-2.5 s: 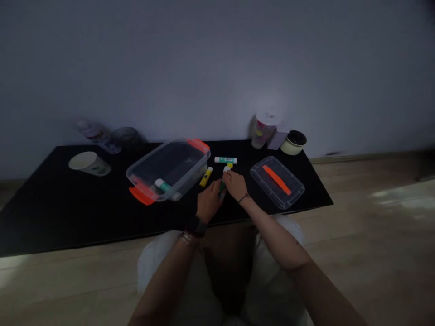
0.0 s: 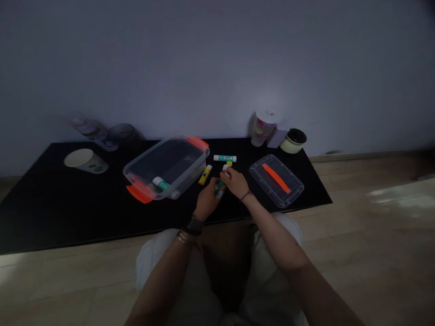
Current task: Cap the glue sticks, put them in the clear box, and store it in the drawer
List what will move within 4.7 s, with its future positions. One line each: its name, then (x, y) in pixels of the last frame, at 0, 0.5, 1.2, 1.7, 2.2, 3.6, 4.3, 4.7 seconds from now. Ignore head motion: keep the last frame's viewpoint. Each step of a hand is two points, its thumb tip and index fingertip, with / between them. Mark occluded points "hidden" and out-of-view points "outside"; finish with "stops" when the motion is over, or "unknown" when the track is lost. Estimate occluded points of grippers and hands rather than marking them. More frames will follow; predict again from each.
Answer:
green and white glue stick: (221, 183) (214, 181) (172, 164) (171, 175) (173, 176) (169, 179) stops
green and white glue stick: (225, 158) (225, 158) (225, 158) (225, 158) (225, 158) (236, 155) (217, 175) (216, 175)
left hand: (223, 187)/(221, 183) (216, 185)/(213, 174) (175, 162)/(171, 150) (172, 175)/(173, 167) (180, 158)/(177, 157) (217, 180)/(221, 176) (218, 173)/(217, 170) (221, 174)/(219, 173)
right hand: (220, 174)/(224, 179) (216, 173)/(216, 171) (217, 169)/(216, 172) (214, 172)/(213, 174) (217, 169)/(216, 172) (243, 159)/(241, 155) (224, 177)/(225, 177) (232, 172)/(224, 167)

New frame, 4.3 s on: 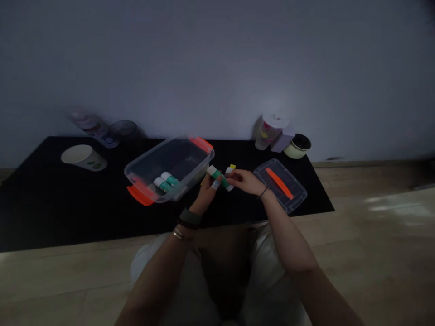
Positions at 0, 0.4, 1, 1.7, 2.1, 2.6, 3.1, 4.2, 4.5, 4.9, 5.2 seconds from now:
green and white glue stick: (220, 178) (220, 178) (218, 180) (223, 187) stops
white glue stick cap: (229, 170) (228, 172) (230, 170) (233, 174) (232, 181) (230, 181) hidden (229, 180) stops
left hand: (223, 176)/(221, 173) (225, 177)/(223, 177) (221, 175)/(221, 183) (225, 181)/(230, 187) (228, 183)/(231, 190) (230, 188)/(229, 188) (228, 191)/(226, 183) (230, 184)/(230, 188) stops
right hand: (228, 181)/(229, 181) (235, 176)/(227, 170) (229, 173)/(230, 171) (229, 174)/(230, 173) (226, 174)/(234, 179) (226, 173)/(231, 179) stops

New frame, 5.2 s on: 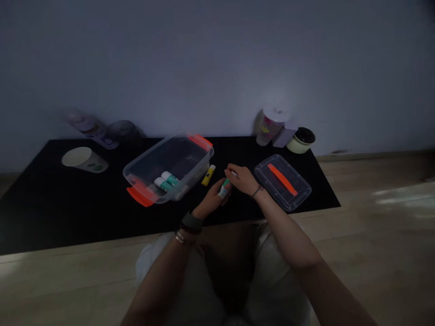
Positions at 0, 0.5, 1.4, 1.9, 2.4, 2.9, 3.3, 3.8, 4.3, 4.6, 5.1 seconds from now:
green and white glue stick: (226, 186) (226, 183) (184, 139) (180, 166) (182, 167) (180, 174) stops
white glue stick cap: (232, 175) (231, 172) (174, 127) (177, 161) (176, 165) (175, 169) stops
yellow glue stick: (209, 176) (209, 176) (209, 176) (209, 176) (209, 176) (225, 178) (224, 180) (224, 179) (225, 183) (225, 181) (227, 184)
left hand: (231, 183)/(232, 187) (230, 183)/(230, 182) (193, 143)/(169, 117) (188, 163)/(181, 161) (196, 154)/(188, 152) (230, 186)/(226, 176) (224, 184)/(223, 178) (225, 180)/(226, 179) (228, 181)/(228, 188) (226, 179)/(231, 183) (227, 181)/(233, 188)
right hand: (225, 171)/(228, 178) (224, 169)/(226, 175) (233, 161)/(224, 160) (231, 161)/(224, 164) (231, 160)/(224, 166) (236, 170)/(234, 164) (235, 176)/(232, 172) (229, 172)/(229, 170) (224, 171)/(233, 180) (227, 168)/(230, 175) (228, 169)/(231, 179)

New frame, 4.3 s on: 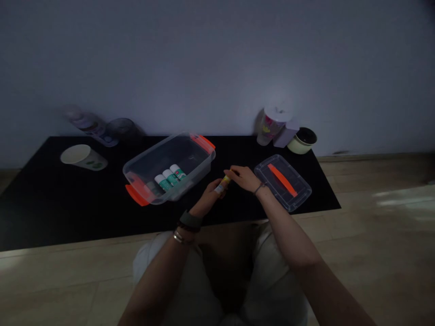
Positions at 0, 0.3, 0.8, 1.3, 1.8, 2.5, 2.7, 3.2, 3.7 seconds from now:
left hand: (227, 181)/(227, 187) (226, 179)/(230, 183) (226, 181)/(233, 189) (228, 185)/(225, 190) (225, 187)/(223, 185) (225, 188)/(225, 181) (226, 188)/(225, 180) (225, 183)/(225, 182) (221, 181)/(218, 178)
right hand: (224, 171)/(233, 180) (226, 168)/(230, 175) (228, 168)/(231, 179) (226, 169)/(227, 176) (226, 170)/(226, 179) (229, 171)/(221, 160) (230, 172)/(223, 163) (225, 171)/(224, 170) (226, 167)/(222, 166)

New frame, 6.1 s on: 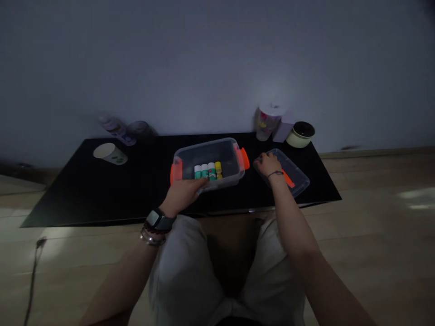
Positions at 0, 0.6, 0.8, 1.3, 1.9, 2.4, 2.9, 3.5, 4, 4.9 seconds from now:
clear box with orange latches: (209, 166) (224, 170) (224, 171) (226, 170) (231, 173) stops
clear lid with orange handle: (284, 174) (282, 173) (282, 172) (295, 149) (234, 163) stops
left hand: (195, 190)/(204, 183) (218, 191)/(224, 185) (219, 190)/(222, 175) (195, 178)/(191, 165) (190, 169)/(199, 163) (198, 172)/(199, 163) (220, 155)/(216, 139) (224, 156)/(222, 144) stops
right hand: (257, 161)/(260, 157) (281, 173)/(282, 167) (281, 174)/(283, 168) (295, 158)/(298, 152) (243, 165)/(239, 157) (237, 167)/(233, 157) (230, 169)/(236, 148) (231, 166)/(236, 148) (238, 157)/(245, 144) (258, 157)/(262, 149)

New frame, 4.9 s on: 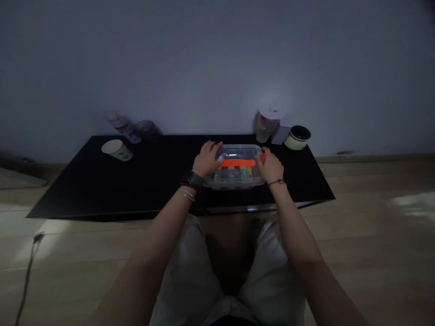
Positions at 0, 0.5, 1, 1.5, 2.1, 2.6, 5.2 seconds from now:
white-fronted drawer: (257, 208) (257, 208) (257, 208) (257, 208) (257, 208) (257, 208) (261, 216)
left hand: (224, 155)/(222, 144) (224, 155)/(221, 143) (223, 154)/(221, 143) (215, 151)/(205, 149) (210, 151)/(205, 145) (211, 152)/(202, 157) (236, 226)/(246, 218)

